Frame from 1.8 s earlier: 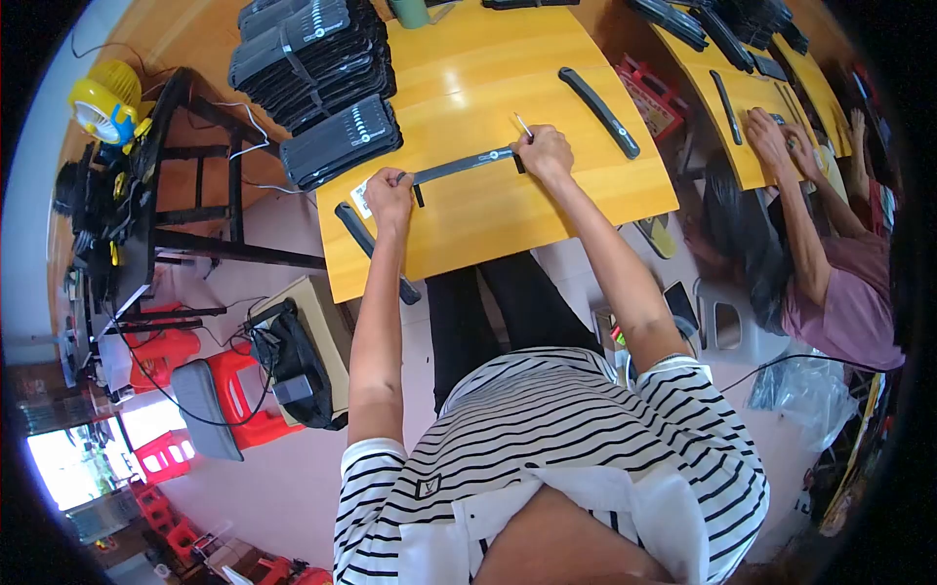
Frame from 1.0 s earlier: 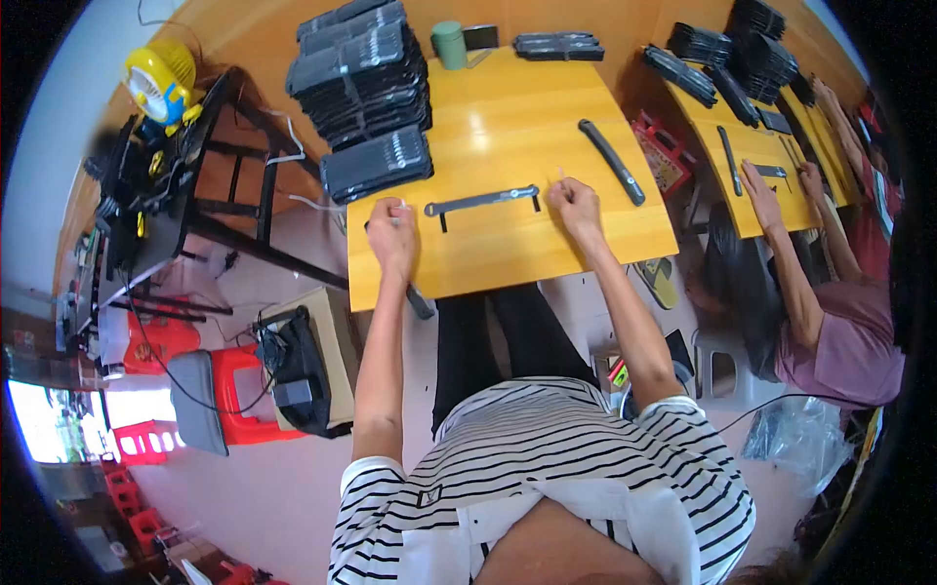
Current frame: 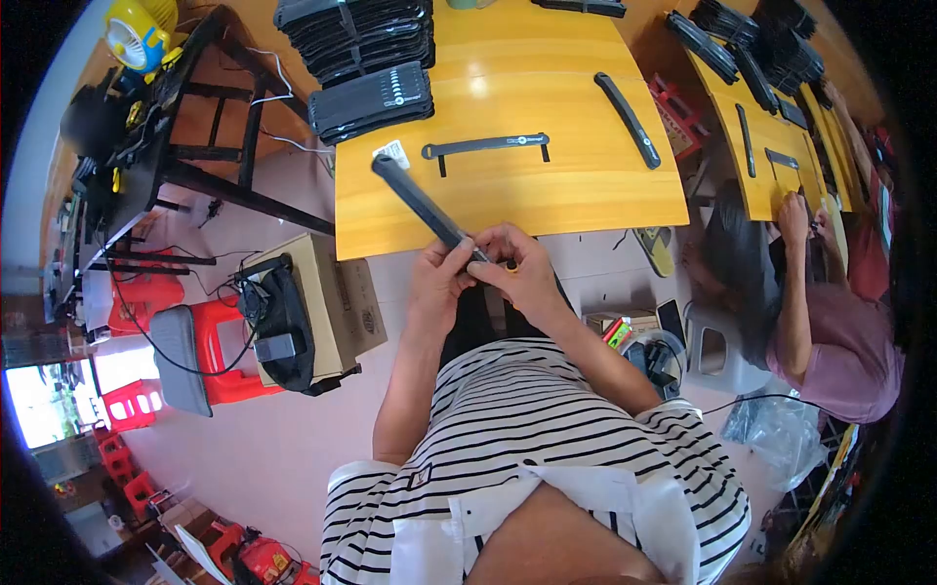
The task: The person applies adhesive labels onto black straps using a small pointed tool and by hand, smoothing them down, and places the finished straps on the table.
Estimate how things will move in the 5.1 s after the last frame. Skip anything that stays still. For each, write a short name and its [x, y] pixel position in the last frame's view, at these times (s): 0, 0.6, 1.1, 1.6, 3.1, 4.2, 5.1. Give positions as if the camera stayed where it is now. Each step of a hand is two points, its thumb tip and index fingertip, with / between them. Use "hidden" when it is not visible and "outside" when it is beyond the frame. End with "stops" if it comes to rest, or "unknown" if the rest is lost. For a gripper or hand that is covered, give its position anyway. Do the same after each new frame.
stack of black straps: [429, 212] [353, 236] [326, 246] [333, 246] [354, 288] [389, 238] [412, 243]
small pointed tool with orange handle: [509, 265] [459, 271] [451, 266] [466, 252] hidden hidden hidden
left hand: [458, 236]/[463, 233] [393, 239]/[398, 227] [396, 244]/[385, 231] [385, 244]/[380, 232] [422, 254]/[402, 242] [413, 254]/[424, 249] [440, 275]/[448, 258]
right hand: [475, 262]/[477, 244] [468, 278]/[443, 232] [455, 274]/[430, 233] [470, 260]/[445, 227] [467, 268]/[446, 232] [483, 290]/[454, 266] [479, 294]/[460, 274]

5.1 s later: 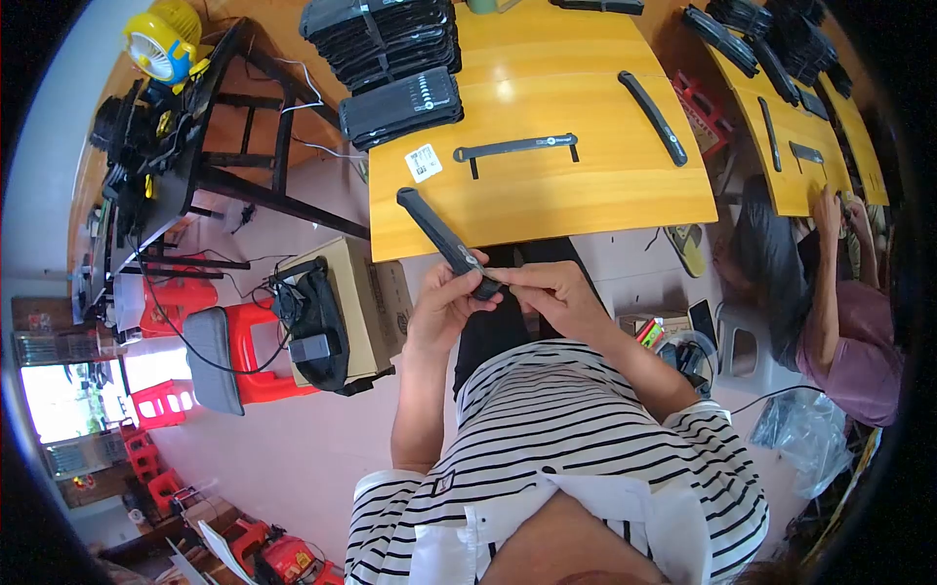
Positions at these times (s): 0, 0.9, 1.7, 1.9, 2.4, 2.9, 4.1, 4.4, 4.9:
stack of black straps: [447, 243] [512, 268] [518, 253] [548, 279] [410, 252] [416, 208] [413, 201] stops
black strap with white logo: hidden hidden [528, 266] [594, 192] [637, 71] [643, 198] [531, 209] [518, 149] [520, 133]
small pointed tool with orange handle: hidden [590, 324] [569, 252] [629, 172] [724, 115] [712, 203] [622, 223] [607, 151] [595, 137]
left hand: [474, 272]/[482, 256] [512, 333]/[524, 306] [526, 291]/[541, 269] [542, 325]/[554, 303] [400, 255]/[425, 252] [419, 207]/[390, 202] [475, 223]/[478, 229] [469, 166]/[468, 170] [466, 154]/[462, 157]
right hand: [512, 291]/[493, 272] [550, 294]/[563, 305] [552, 223]/[553, 229] [626, 119]/[628, 122] [725, 42]/[721, 46] [702, 162]/[702, 156] [596, 211]/[595, 216] [581, 154]/[585, 161] [576, 145]/[581, 151]

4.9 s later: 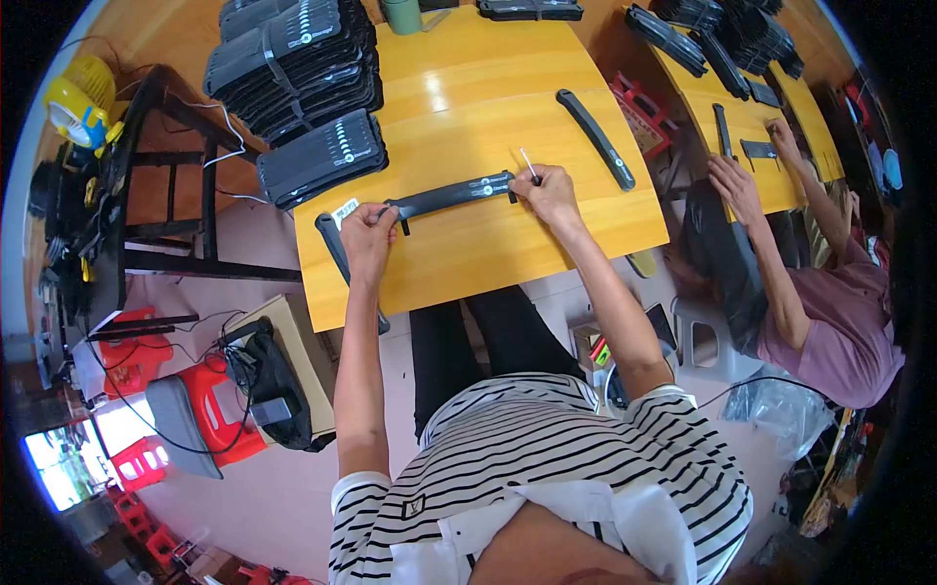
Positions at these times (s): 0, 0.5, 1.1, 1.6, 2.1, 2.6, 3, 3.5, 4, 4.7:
small pointed tool with orange handle: [533, 173] [532, 172] [531, 171] [529, 171] [527, 170] [525, 170] [524, 168] [571, 193] [569, 203] [569, 206]
left hand: [394, 209]/[391, 211] [395, 205]/[391, 211] [394, 204]/[391, 212] [394, 205]/[391, 211] [393, 204]/[389, 212] [395, 203]/[389, 212] [392, 205]/[374, 207] [420, 312]/[421, 270] outside/[695, 581] unknown
right hand: [513, 184]/[518, 189] [513, 181]/[519, 187] [513, 180]/[520, 187] [512, 179]/[519, 185] [510, 178]/[519, 186] [511, 177]/[518, 183] [513, 176]/[521, 179] [561, 194]/[565, 197] [570, 206]/[576, 207] [571, 204]/[574, 190]

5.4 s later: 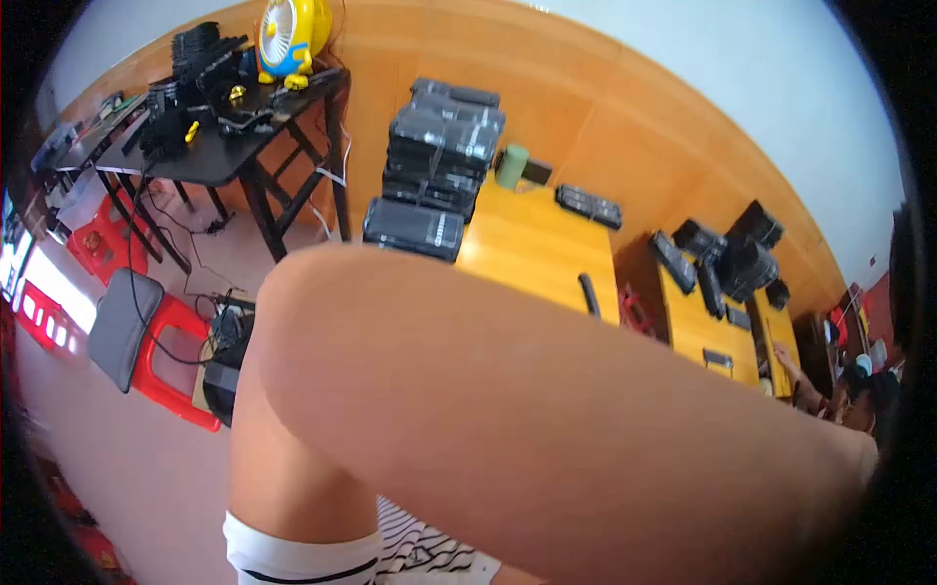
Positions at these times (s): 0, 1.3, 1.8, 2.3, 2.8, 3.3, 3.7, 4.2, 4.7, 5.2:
stack of black straps: hidden [395, 326] [425, 320] [406, 316] [406, 319] [401, 318] [399, 335] [408, 357] [417, 321] [423, 333]
small pointed tool with orange handle: hidden hidden [511, 379] [489, 369] [495, 367] [484, 366] [484, 369] [485, 373] [479, 374] hidden
left hand: [667, 486]/[693, 448] [411, 328]/[407, 328] [463, 337]/[467, 333] [459, 334]/[459, 329] [454, 337]/[455, 330] [450, 337]/[449, 330] [460, 348]/[454, 337] [474, 358]/[469, 340] [455, 341]/[458, 336] [443, 349]/[451, 352]
right hand: [562, 345]/[565, 348] [469, 367]/[477, 349] [505, 352]/[494, 343] [494, 375]/[485, 347] [501, 373]/[492, 351] [496, 379]/[489, 350] [495, 379]/[488, 350] [485, 381]/[484, 352] [485, 382]/[480, 355] [474, 392]/[463, 366]

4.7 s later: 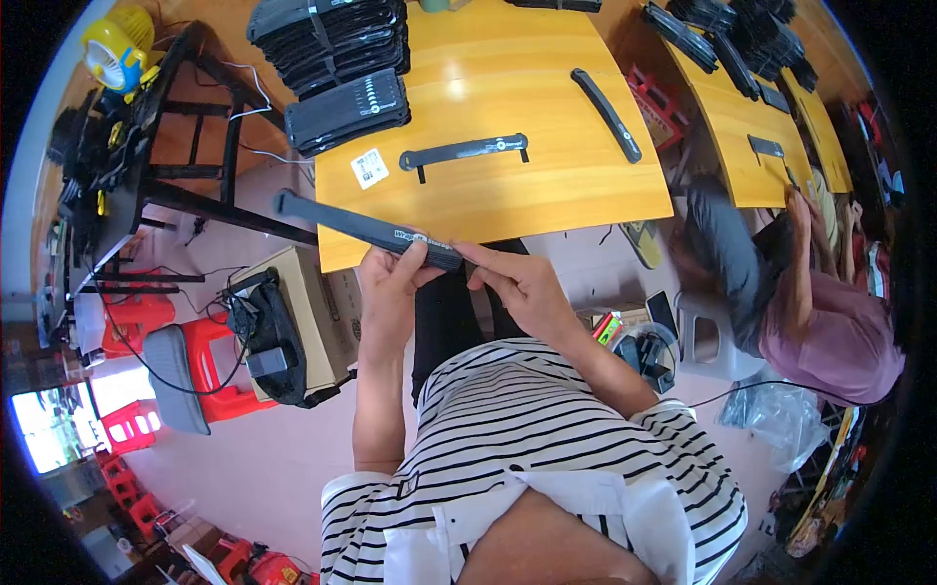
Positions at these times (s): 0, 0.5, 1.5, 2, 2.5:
stack of black straps: [370, 231] [389, 235] [367, 229] [364, 238] [361, 254]
left hand: [418, 240]/[423, 230] [414, 251]/[428, 247] [447, 256]/[437, 240] [437, 260]/[427, 244] [458, 262]/[439, 242]
right hand: [484, 271]/[462, 241] [477, 288]/[445, 265] [479, 270]/[457, 244] [475, 274]/[447, 245] [484, 272]/[467, 243]

